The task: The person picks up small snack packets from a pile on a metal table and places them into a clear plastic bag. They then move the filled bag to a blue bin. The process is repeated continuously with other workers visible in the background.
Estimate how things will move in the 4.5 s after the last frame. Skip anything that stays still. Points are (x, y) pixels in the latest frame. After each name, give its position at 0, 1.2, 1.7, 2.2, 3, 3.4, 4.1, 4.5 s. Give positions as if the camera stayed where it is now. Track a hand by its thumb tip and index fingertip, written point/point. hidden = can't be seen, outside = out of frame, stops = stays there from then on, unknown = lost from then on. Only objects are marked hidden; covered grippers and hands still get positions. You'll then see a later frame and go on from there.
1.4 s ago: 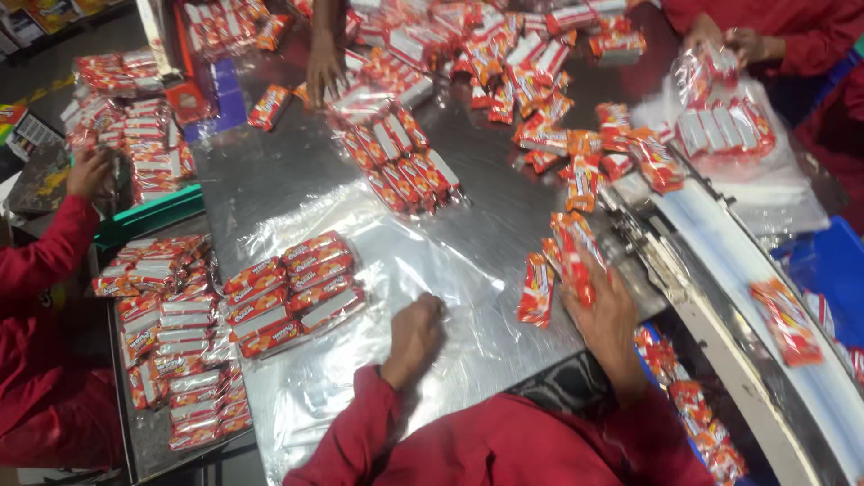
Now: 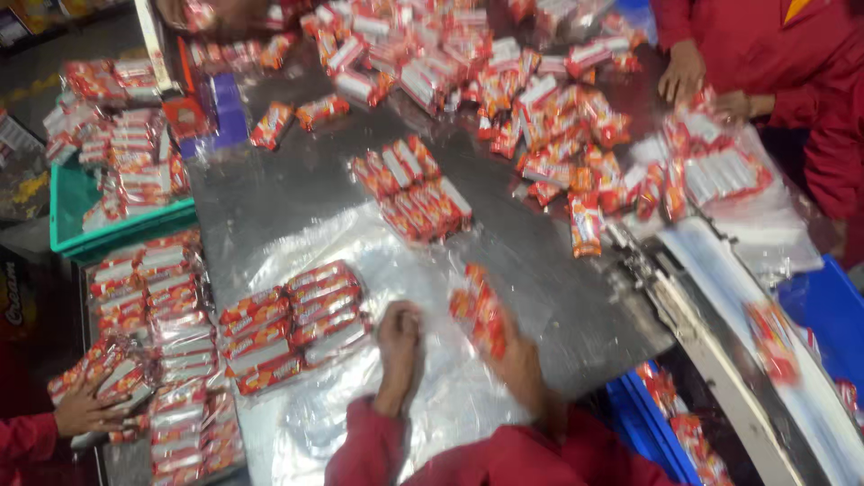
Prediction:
clear plastic bag: (452, 317) (526, 294) (544, 302) (551, 300) (522, 274) (517, 278) (515, 279) (526, 280)
bunch of orange snack packets: (479, 311) (496, 243) stops
bunch of orange snack packets: hidden outside (796, 344) (556, 322) (473, 271) stops
bunch of orange snack packets: hidden hidden hidden hidden (666, 219) (687, 229) (548, 323) (546, 289)
left hand: (417, 317)/(418, 314) (504, 346)/(518, 321) (503, 351)/(526, 323) (515, 371)/(545, 325) (514, 340)/(540, 301) (504, 353)/(532, 312) (512, 373)/(538, 320) (533, 335)/(539, 308)
right hand: (476, 352)/(498, 301) (582, 380)/(579, 357) (747, 364)/(794, 341) (547, 361)/(568, 321) (658, 239)/(673, 210) (675, 256)/(702, 223) (545, 340)/(557, 303) (646, 308)/(669, 301)

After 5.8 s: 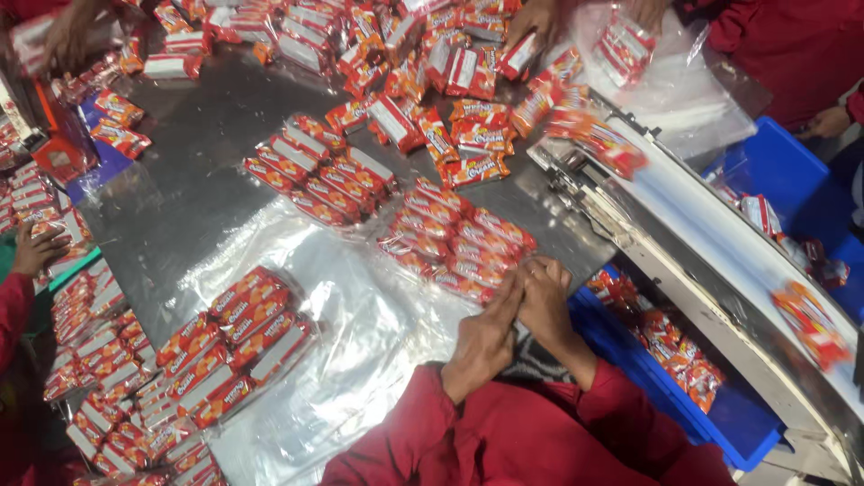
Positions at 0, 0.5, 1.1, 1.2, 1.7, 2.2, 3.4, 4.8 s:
clear plastic bag: (456, 246) (285, 131) stops
clear plastic bag: hidden (383, 287) (419, 284) (422, 272) (409, 281) (427, 276) (442, 260) (475, 242)
bunch of orange snack packets: hidden hidden (527, 246) (546, 259) (666, 160) (600, 201) (467, 272) (444, 200)
left hand: (499, 324)/(511, 277) (452, 321)/(426, 285) (458, 300)/(461, 296) (454, 314)/(463, 304) (449, 308)/(453, 298) (470, 307)/(465, 313) (448, 309)/(444, 251) (477, 283)/(476, 263)
right hand: (510, 294)/(519, 278) (405, 210)/(392, 190) (513, 271)/(515, 239) (520, 283)/(517, 255) (627, 189)/(651, 145) (562, 232)/(607, 168) (473, 291)/(489, 258) (667, 199)/(703, 155)

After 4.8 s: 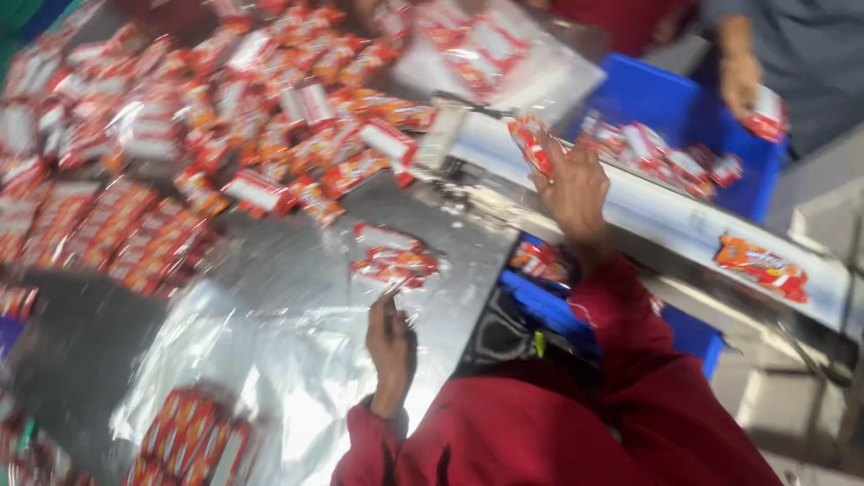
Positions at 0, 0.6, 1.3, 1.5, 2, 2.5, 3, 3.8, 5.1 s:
clear plastic bag: (389, 277) (371, 291) (326, 297) (334, 299) (338, 289) (331, 295) (370, 273) (360, 273) (239, 261)
bunch of orange snack packets: (533, 144) (374, 323) (300, 314) (300, 314) (300, 314) (300, 314) (300, 314) (300, 314) hidden
bunch of orange snack packets: hidden hidden (580, 195) (504, 176) (576, 154) (384, 296) (400, 262) (400, 262) hidden
bunch of orange snack packets: hidden hidden hidden hidden hidden hidden (514, 152) (401, 301) hidden
left hand: (402, 316)/(397, 296) (404, 343)/(383, 294) (397, 349)/(373, 299) (394, 331)/(381, 291) (388, 342)/(384, 306) (406, 343)/(386, 299) (414, 310)/(388, 285) (436, 342)/(413, 293) (374, 379)/(351, 353)
right hand: (532, 179)/(543, 133) (425, 341)/(405, 294) (514, 212)/(516, 174) (519, 192)/(511, 161) (577, 195)/(567, 143) (394, 315)/(377, 269) (526, 177)/(525, 141) (431, 319)/(433, 280) (479, 161)/(474, 131)

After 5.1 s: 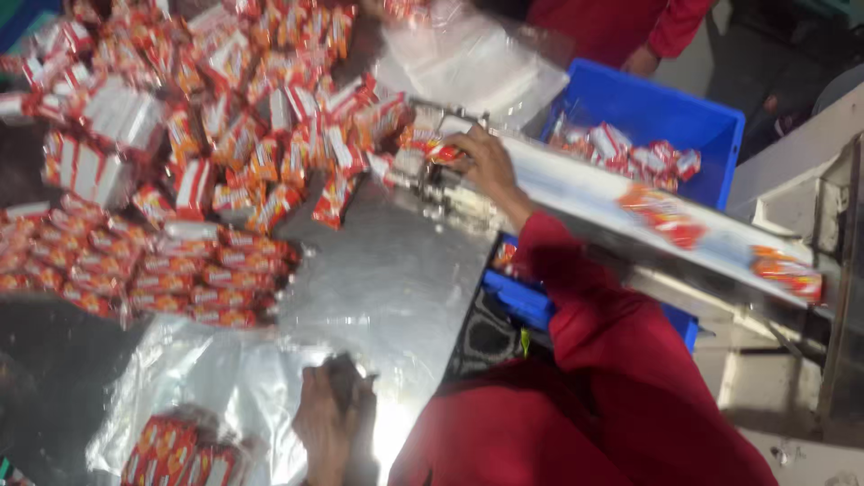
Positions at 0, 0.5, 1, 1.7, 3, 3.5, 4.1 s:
clear plastic bag: (317, 364) (320, 351) (329, 360) (328, 365) (339, 322) (372, 285) (374, 259)
bunch of orange snack packets: (435, 149) (353, 195) (225, 322) (440, 252) (330, 325) (394, 262) (368, 245)
bunch of orange snack packets: hidden hidden hidden hidden hidden (619, 207) (493, 137)
left hand: (354, 389)/(329, 364) (357, 374)/(358, 365) (379, 394)/(358, 383) (369, 393)/(358, 393) (388, 351)/(366, 302) (399, 316)/(398, 299) (407, 323)/(392, 286)
right hand: (454, 163)/(447, 133) (384, 200)/(357, 164) (355, 290)/(335, 267) (450, 273)/(441, 241) (389, 332)/(378, 286) (411, 300)/(419, 281) (491, 177)/(508, 142)

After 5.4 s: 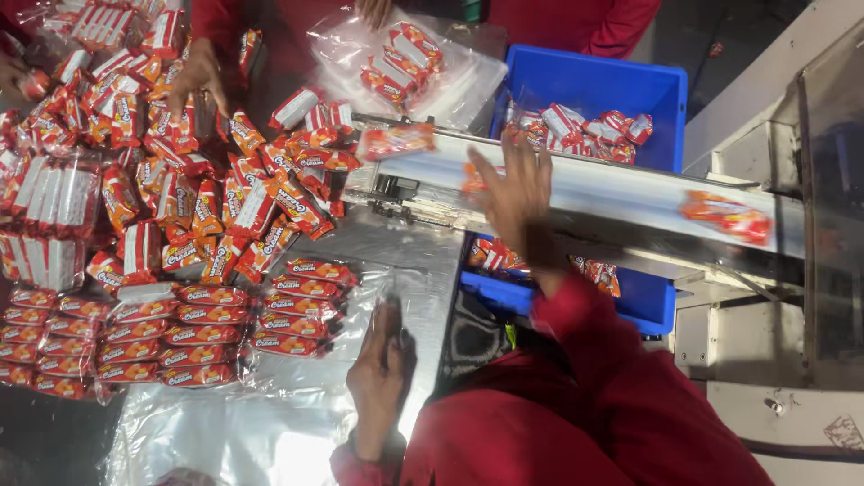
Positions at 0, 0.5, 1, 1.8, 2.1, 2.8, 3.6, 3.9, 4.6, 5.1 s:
clear plastic bag: (324, 311) (326, 315) (339, 313) (338, 296) (331, 301) (333, 312) (79, 355) stops
clear plastic bag: hidden hidden hidden hidden hidden hidden (305, 402) (297, 421) (281, 430) (281, 419)
bunch of orange snack packets: (483, 177) (459, 169) (415, 270) (371, 279) (371, 279) (371, 279) hidden hidden hidden hidden
bunch of orange snack packets: hidden hidden hidden (479, 167) (496, 149) (386, 338) hidden hidden hidden hidden
bunch of orange snack packets: hidden hidden hidden hidden hidden hidden hidden (461, 180) (291, 262) (286, 313)
left hand: (395, 337)/(384, 302) (385, 349)/(356, 302) (388, 354)/(363, 305) (392, 326)/(377, 307) (392, 359)/(396, 314) (399, 363)/(373, 315) (331, 445)/(305, 433) (317, 434)/(302, 425) (314, 459)/(299, 449) (310, 452)/(307, 440)
right hand: (480, 191)/(474, 156) (479, 187)/(470, 155) (437, 290)/(409, 256) (489, 193)/(478, 156) (485, 181)/(490, 140) (418, 350)/(401, 319) (378, 374)/(349, 352) (465, 195)/(459, 156) (353, 253)/(347, 208) (394, 297)/(366, 262)

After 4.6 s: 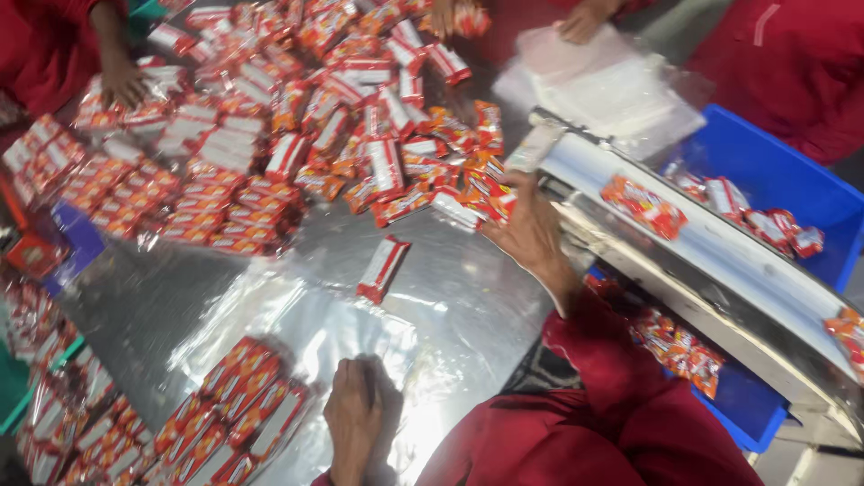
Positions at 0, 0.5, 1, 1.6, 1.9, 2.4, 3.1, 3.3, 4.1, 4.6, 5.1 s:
clear plastic bag: (358, 344) (366, 335) (384, 329) (406, 330) (421, 281) (458, 267) (470, 262) (466, 258) (450, 259) stops
bunch of orange snack packets: (497, 200) (460, 242) (371, 327) (398, 341) (486, 273) (536, 234) stops
bunch of orange snack packets: hidden hidden hidden hidden (762, 285) (724, 245) (504, 311) (485, 289) (435, 262) stops
bunch of orange snack packets: hidden hidden hidden hidden hidden hidden hidden hidden (544, 154) (616, 160) (507, 317)
left hand: (376, 382)/(365, 368) (378, 374)/(380, 362) (383, 341)/(382, 337) (427, 380)/(408, 326) (455, 367)/(459, 338) (474, 334)/(477, 299) (473, 326)/(463, 285) (475, 332)/(467, 284) (479, 334)/(486, 280) (479, 331)/(483, 302) (479, 335)/(459, 278)
right hand: (487, 223)/(505, 181) (497, 279)/(490, 236) (409, 356)/(415, 296) (421, 356)/(422, 312) (442, 302)/(465, 260) (670, 260)/(715, 221) (513, 317)/(503, 283) (483, 325)/(490, 283) (546, 173)/(547, 144) (592, 176)/(609, 127) (516, 326)/(498, 294)

